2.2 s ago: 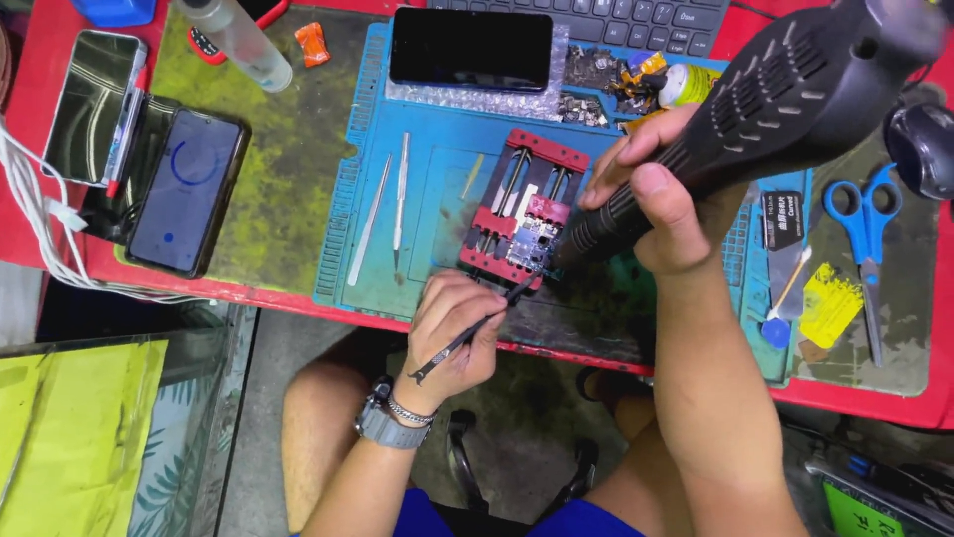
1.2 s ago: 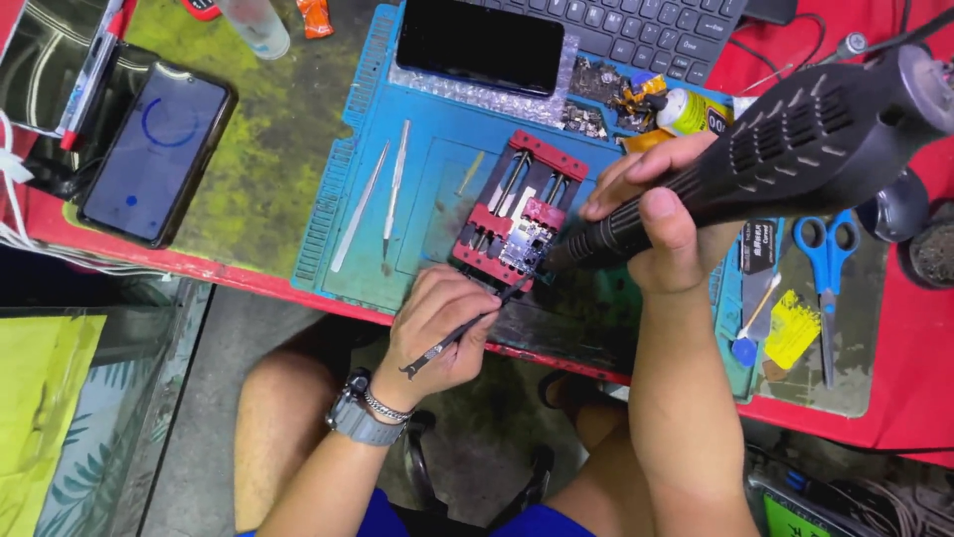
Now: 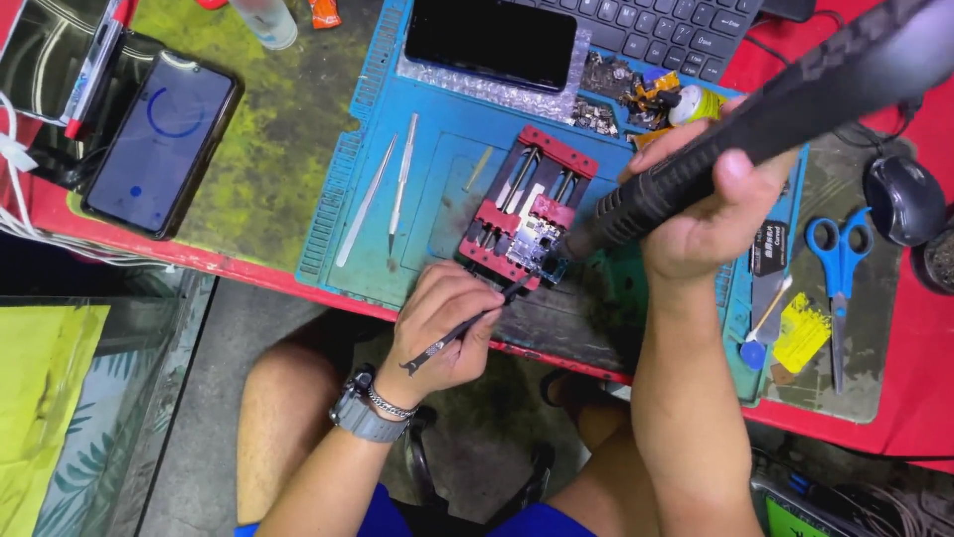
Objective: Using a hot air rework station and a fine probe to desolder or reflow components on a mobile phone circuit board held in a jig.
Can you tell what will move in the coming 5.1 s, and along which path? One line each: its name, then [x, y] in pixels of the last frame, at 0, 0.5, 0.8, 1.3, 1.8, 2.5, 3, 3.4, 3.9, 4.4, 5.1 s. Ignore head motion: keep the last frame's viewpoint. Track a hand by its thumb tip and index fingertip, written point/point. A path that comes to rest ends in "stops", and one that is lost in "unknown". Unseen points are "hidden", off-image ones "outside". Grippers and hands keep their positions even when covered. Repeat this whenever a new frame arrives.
black hot air gun: [745, 134] [670, 102] [654, 105] [636, 116] [629, 118] [635, 120] [652, 113] [671, 112] [667, 120] [685, 116] [663, 159]
right hand: [730, 159]/[732, 102] [654, 140]/[667, 63] [636, 151]/[644, 71] [621, 168]/[606, 118] [610, 171]/[596, 133] [617, 165]/[604, 125] [627, 164]/[616, 115] [627, 156]/[643, 101] [621, 167]/[644, 100] [631, 165]/[654, 108] [639, 167]/[653, 105]

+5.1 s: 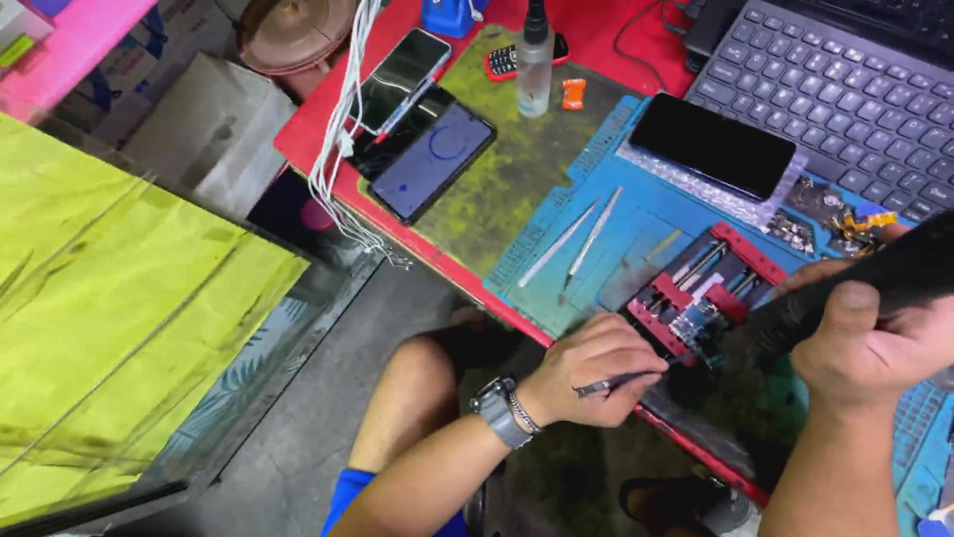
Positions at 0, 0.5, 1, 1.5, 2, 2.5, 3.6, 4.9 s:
black hot air gun: [879, 286] [932, 277] [941, 270] [944, 267] outside outside [938, 274] [940, 274]
right hand: [852, 285]/[878, 236] [879, 283]/[904, 245] [868, 286]/[913, 246] [869, 284]/[910, 248] [844, 290]/[868, 247] [859, 286]/[894, 253] stops

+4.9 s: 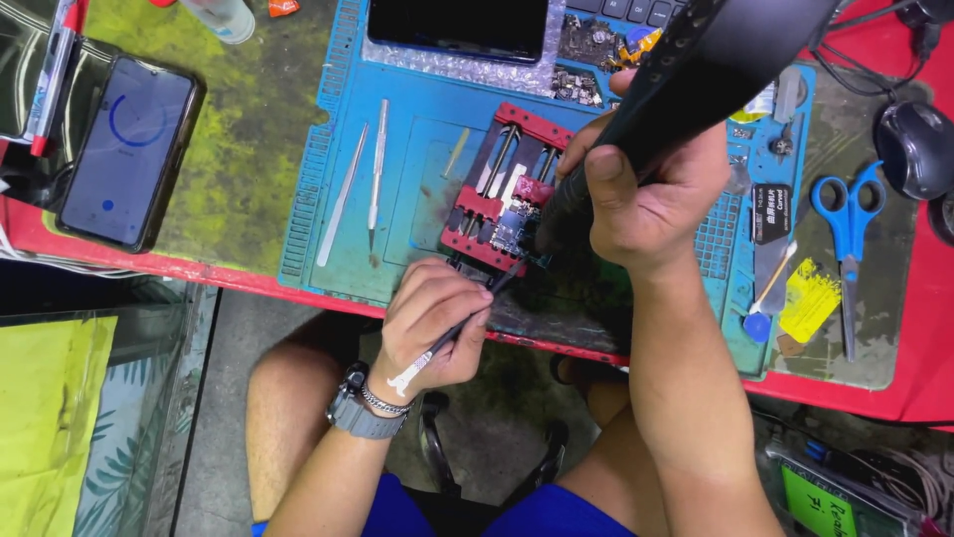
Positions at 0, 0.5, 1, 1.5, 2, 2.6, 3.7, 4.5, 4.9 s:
black hot air gun: [678, 101] [670, 115] [701, 81] [703, 82] [700, 84] [699, 90] [699, 90] [685, 93] [693, 95]
thin black and silver probe: [453, 330] [530, 467] [493, 409] [456, 352] [459, 339] stops
left hand: [484, 311]/[491, 302] [548, 493]/[547, 455] [551, 497]/[538, 463] [492, 321]/[494, 309] [489, 320]/[491, 307] [491, 316]/[493, 303] stops
right hand: [604, 149]/[636, 92] [634, 129]/[648, 82] [630, 132]/[647, 82] [629, 140]/[658, 84] [625, 135]/[654, 86] [618, 141]/[645, 94] [613, 144]/[632, 93] [603, 152]/[626, 103] [606, 153]/[627, 99]

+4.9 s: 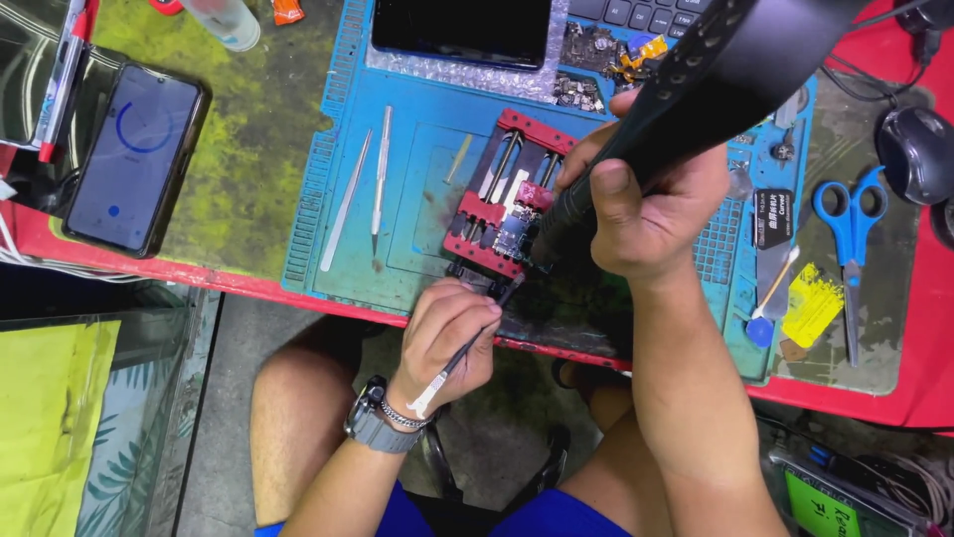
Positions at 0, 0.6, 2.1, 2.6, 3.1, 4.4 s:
black hot air gun: [693, 104] [702, 106] [709, 96] [713, 95] [716, 95] [691, 103]
right hand: [607, 162]/[628, 108] [597, 166]/[612, 112] [622, 150]/[649, 103] [630, 143]/[662, 98] [634, 141]/[665, 99] [605, 155]/[634, 110]

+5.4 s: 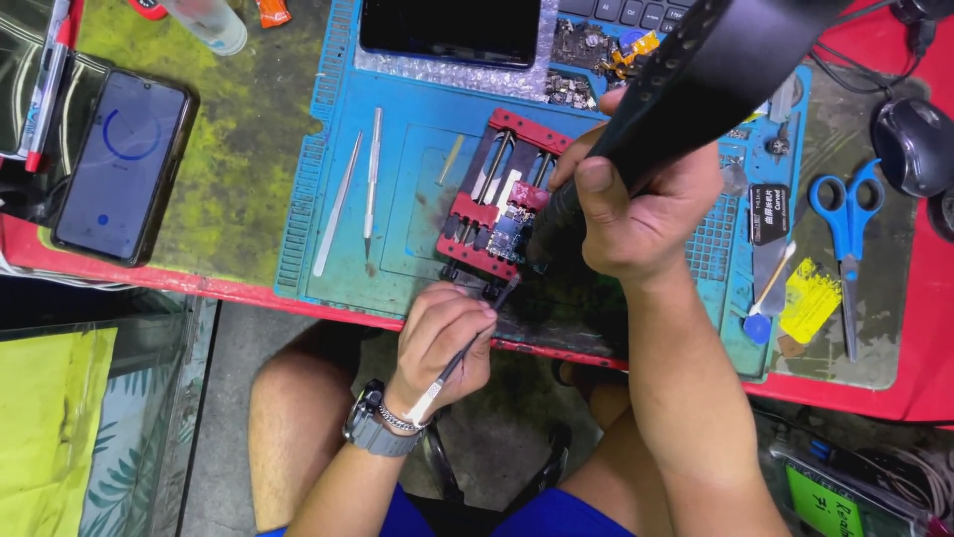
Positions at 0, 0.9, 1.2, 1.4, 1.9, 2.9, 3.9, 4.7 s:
black hot air gun: [678, 104] [693, 100] [693, 101] [695, 99] [699, 97] [736, 81] [705, 112] [717, 114]
right hand: [588, 161]/[617, 111] [605, 152]/[641, 104] [603, 151]/[639, 104] [603, 150]/[640, 101] [612, 143]/[642, 100] [616, 137]/[632, 107] [624, 142]/[648, 107] [619, 144]/[637, 111]

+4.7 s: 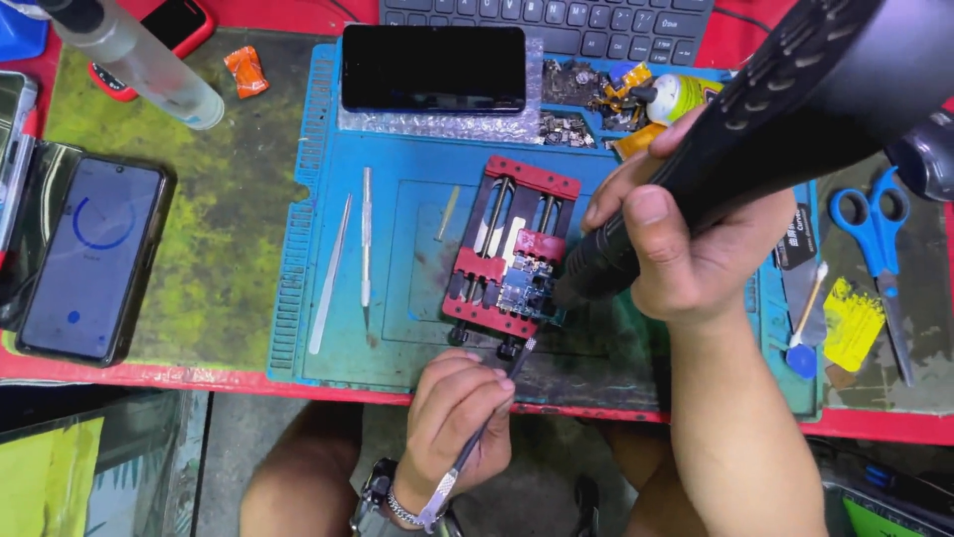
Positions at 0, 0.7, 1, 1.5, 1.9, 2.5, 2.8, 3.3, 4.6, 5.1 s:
black hot air gun: [753, 142] [771, 138] [770, 138] [797, 125] [775, 135] [778, 127] stops
right hand: [641, 185]/[653, 146] [661, 184]/[679, 140] [656, 185]/[675, 149] [658, 180]/[680, 142] [671, 179]/[689, 140] [675, 164]/[687, 130] stops

